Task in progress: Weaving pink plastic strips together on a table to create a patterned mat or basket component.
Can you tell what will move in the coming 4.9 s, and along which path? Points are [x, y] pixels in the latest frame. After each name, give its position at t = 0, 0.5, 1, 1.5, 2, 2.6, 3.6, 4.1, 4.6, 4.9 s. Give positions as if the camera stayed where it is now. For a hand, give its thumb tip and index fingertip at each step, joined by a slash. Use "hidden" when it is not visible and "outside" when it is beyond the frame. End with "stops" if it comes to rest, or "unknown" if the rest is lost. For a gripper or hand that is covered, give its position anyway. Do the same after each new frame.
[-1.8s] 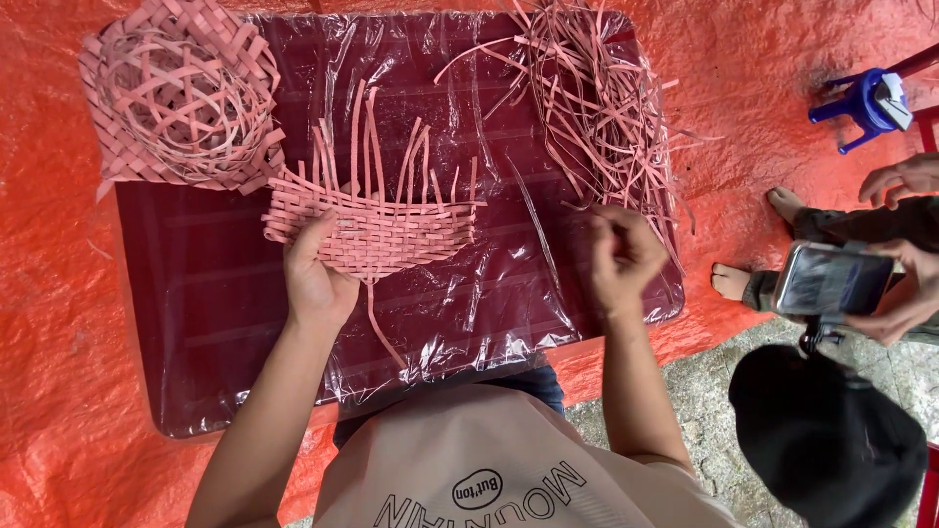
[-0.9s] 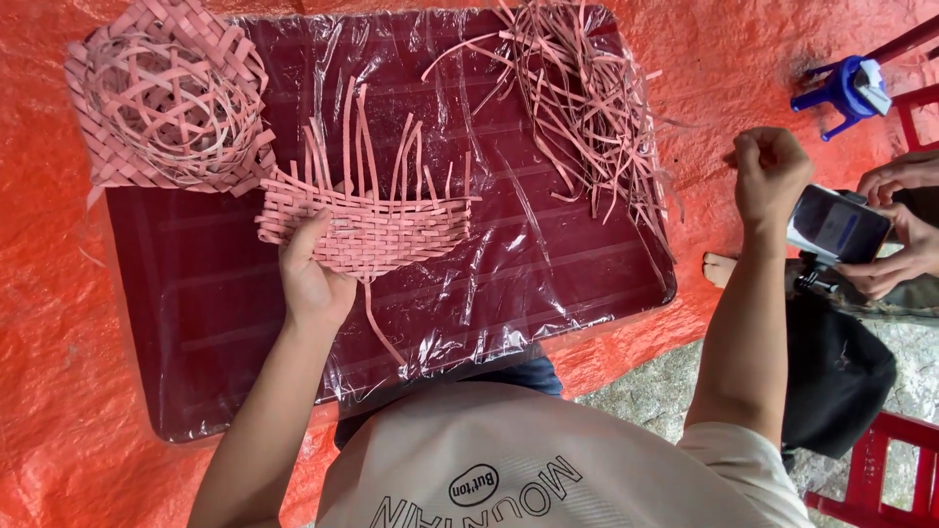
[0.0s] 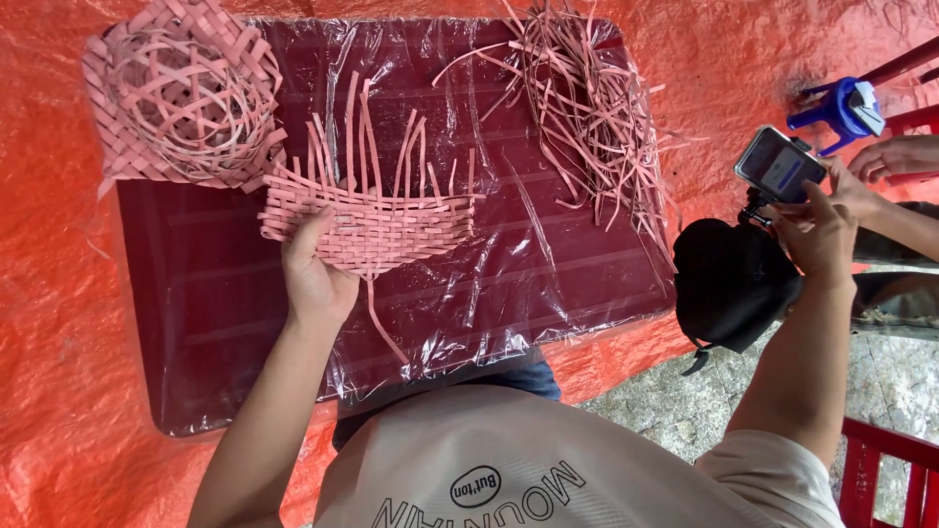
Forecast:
partly woven pink strip panel: [368, 230] [366, 228] [366, 227] [366, 225] [367, 222] [375, 223] [375, 222] [397, 219] [385, 219] [378, 218]
left hand: [330, 217]/[322, 208] [330, 218]/[323, 208] [332, 216]/[324, 207] [330, 213]/[323, 205] [334, 213]/[325, 204] [337, 214]/[329, 207] [315, 216]/[315, 195] [355, 226]/[344, 208] [343, 215]/[341, 190] [342, 216]/[336, 204]
right hand: [771, 214]/[810, 180] [763, 204]/[797, 173] [767, 197]/[807, 165] [794, 206]/[842, 170] [819, 206]/[847, 168] [835, 173]/[842, 162] [514, 168]/[461, 157] [536, 168]/[462, 158] [498, 194]/[481, 152] [719, 126]/[730, 85]

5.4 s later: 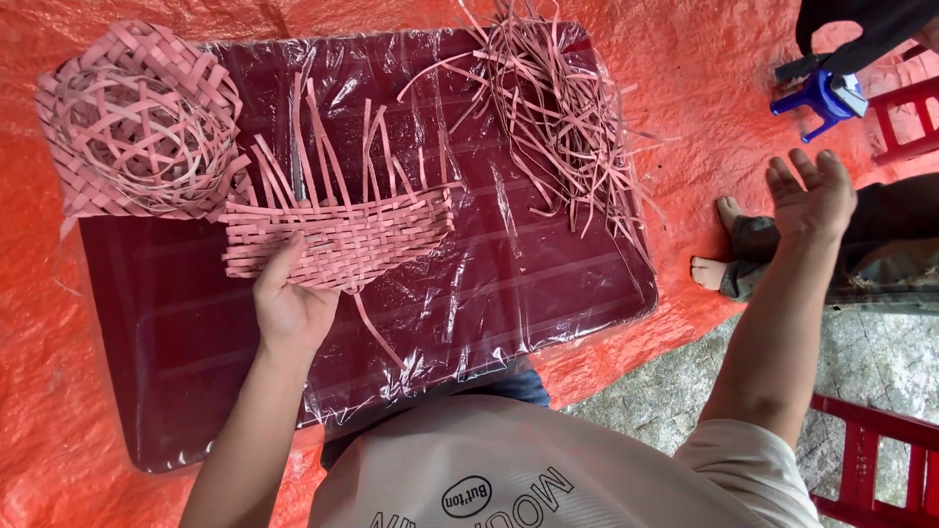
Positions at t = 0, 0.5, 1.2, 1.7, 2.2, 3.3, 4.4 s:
partly woven pink strip panel: [340, 243] [341, 241] [343, 243] [342, 238] [351, 245] [356, 243] [367, 236]
left hand: [303, 245]/[299, 235] [305, 244]/[299, 236] [304, 248]/[300, 240] [302, 242]/[300, 233] [306, 251]/[307, 233] [311, 249]/[312, 235] [315, 242]/[315, 221]
right hand: [822, 156]/[820, 156] [878, 143]/[903, 131] [854, 113]/[890, 93] [899, 98]/outside [890, 67]/outside [855, 116]/[902, 77] [480, 192]/[455, 171]

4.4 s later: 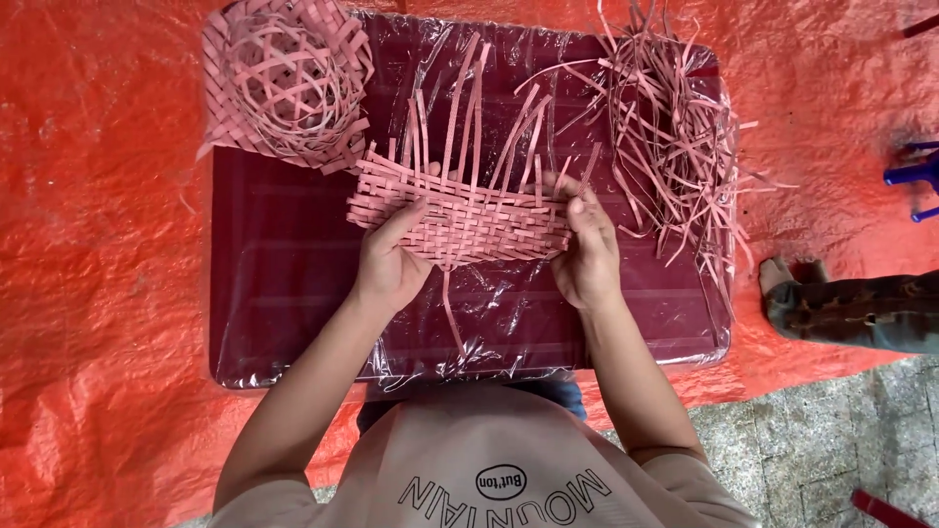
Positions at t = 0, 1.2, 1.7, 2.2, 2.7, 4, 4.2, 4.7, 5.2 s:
partly woven pink strip panel: [459, 220] [470, 211] [480, 209] [457, 203] [443, 205] stops
left hand: [408, 215]/[411, 195] [394, 158]/[372, 115] [409, 148]/[386, 115] [438, 208]/[438, 178] [428, 224]/[419, 203] stops
right hand: [583, 201]/[560, 176] [591, 196]/[574, 182] [595, 197]/[574, 174] [579, 195]/[555, 174] [557, 197]/[534, 176] [533, 210]/[528, 183] [534, 212]/[528, 185] [536, 208]/[533, 180] [541, 205]/[534, 178]

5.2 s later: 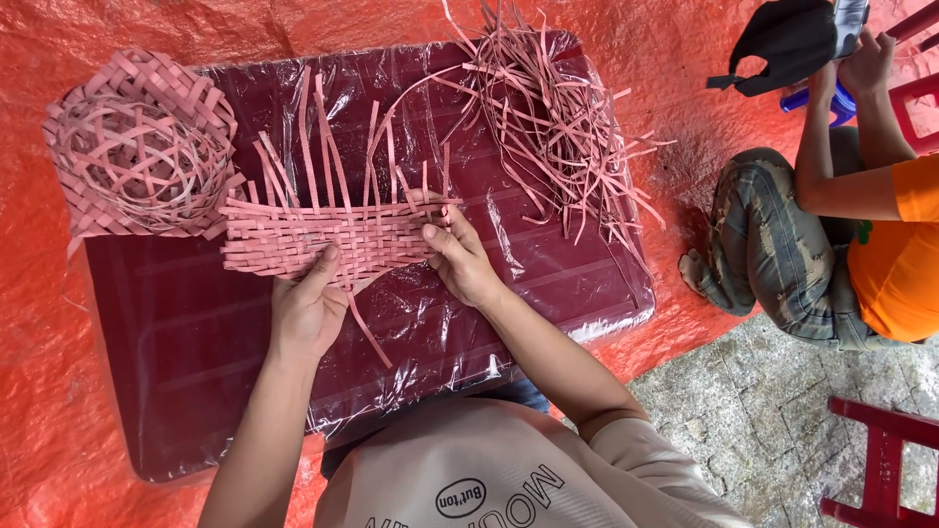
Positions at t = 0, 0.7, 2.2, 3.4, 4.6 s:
right hand: [427, 221]/[417, 195] [421, 224]/[416, 190] [415, 228]/[415, 186] [408, 242]/[405, 209] [401, 255]/[399, 217]

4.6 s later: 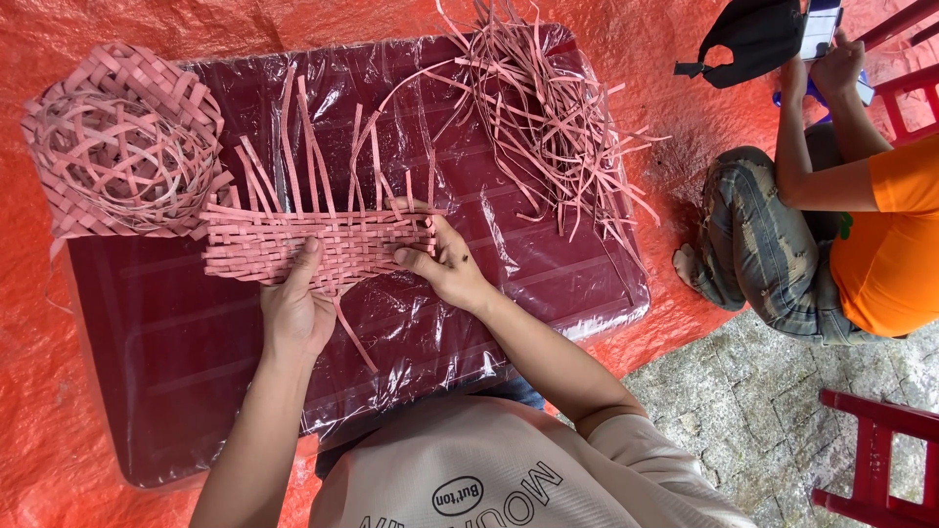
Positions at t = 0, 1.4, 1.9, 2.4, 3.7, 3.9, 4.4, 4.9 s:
right hand: [395, 254]/[392, 216] [394, 264]/[393, 214] [392, 263]/[391, 210] [393, 263]/[391, 214] [393, 266]/[395, 209] [394, 265]/[395, 208] [542, 184]/[561, 118] [417, 222]/[410, 180]

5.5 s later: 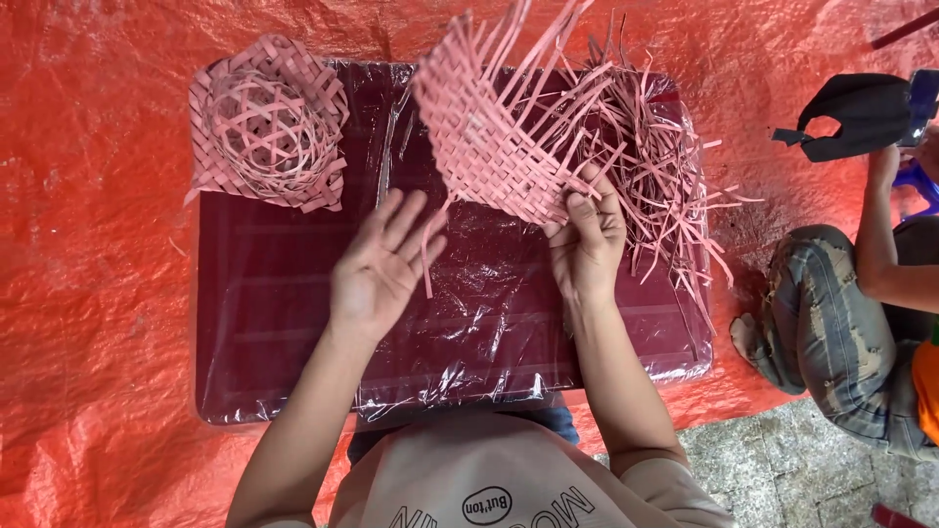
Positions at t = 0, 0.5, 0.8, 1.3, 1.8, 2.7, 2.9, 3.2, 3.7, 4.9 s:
partly woven pink strip panel: [484, 151] [402, 149] [383, 151] [392, 148] [399, 144] [422, 149] [421, 149] [420, 147] [411, 147] [423, 151]
left hand: [372, 220]/[400, 189] [470, 210]/[470, 206] [455, 211]/[447, 197] [461, 211]/[455, 199] [463, 213]/[459, 203] [469, 216]/[468, 213] [468, 217]/[468, 215] [466, 212]/[467, 208] [458, 212]/[460, 204] [463, 215]/[465, 209]
right hand: [577, 200]/[588, 175] [496, 223]/[511, 191] [525, 207]/[507, 189] [528, 211]/[500, 208] [522, 213]/[496, 214] [487, 228]/[496, 235] [487, 228]/[495, 233] [493, 222]/[498, 227] [507, 217]/[498, 216] [489, 229]/[499, 237]

